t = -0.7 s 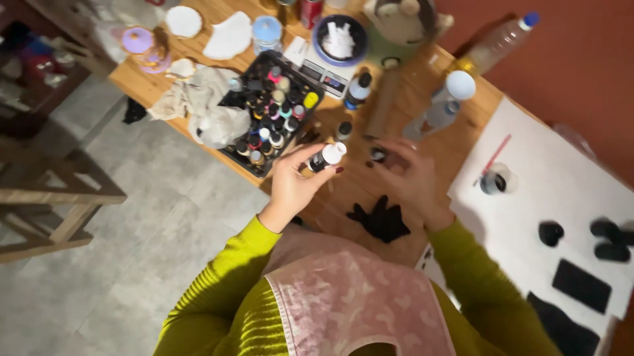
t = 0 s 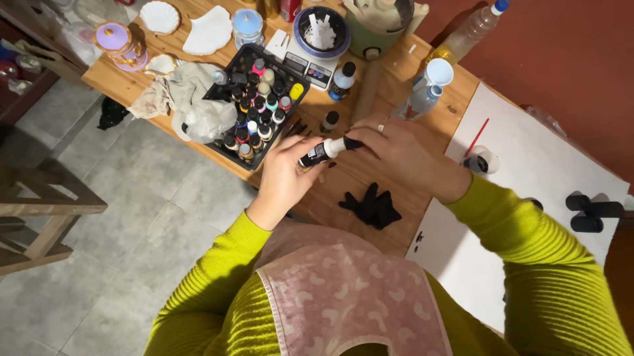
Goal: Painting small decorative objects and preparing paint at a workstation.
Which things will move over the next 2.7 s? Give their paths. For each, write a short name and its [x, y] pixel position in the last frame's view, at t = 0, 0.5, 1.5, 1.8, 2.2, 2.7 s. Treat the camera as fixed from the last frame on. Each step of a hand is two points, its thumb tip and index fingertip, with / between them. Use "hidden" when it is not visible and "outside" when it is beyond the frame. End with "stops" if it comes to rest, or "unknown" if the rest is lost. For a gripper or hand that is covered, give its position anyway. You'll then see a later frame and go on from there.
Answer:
small paint bottle with black label: [318, 153] [326, 151] [340, 154] [340, 152] [342, 155] [346, 145]
black bottle cap: [352, 143] [353, 141] [366, 149] [368, 144] [368, 149] [354, 126]
left hand: [325, 164]/[323, 139] [335, 163]/[329, 138] [349, 165]/[350, 140] [351, 167]/[351, 142] [350, 171]/[354, 151] [349, 153]/[354, 147]
right hand: [360, 150]/[353, 135] [356, 150]/[356, 141] [369, 142]/[372, 143] [372, 154]/[368, 141] [368, 156]/[362, 138] [345, 179]/[367, 117]

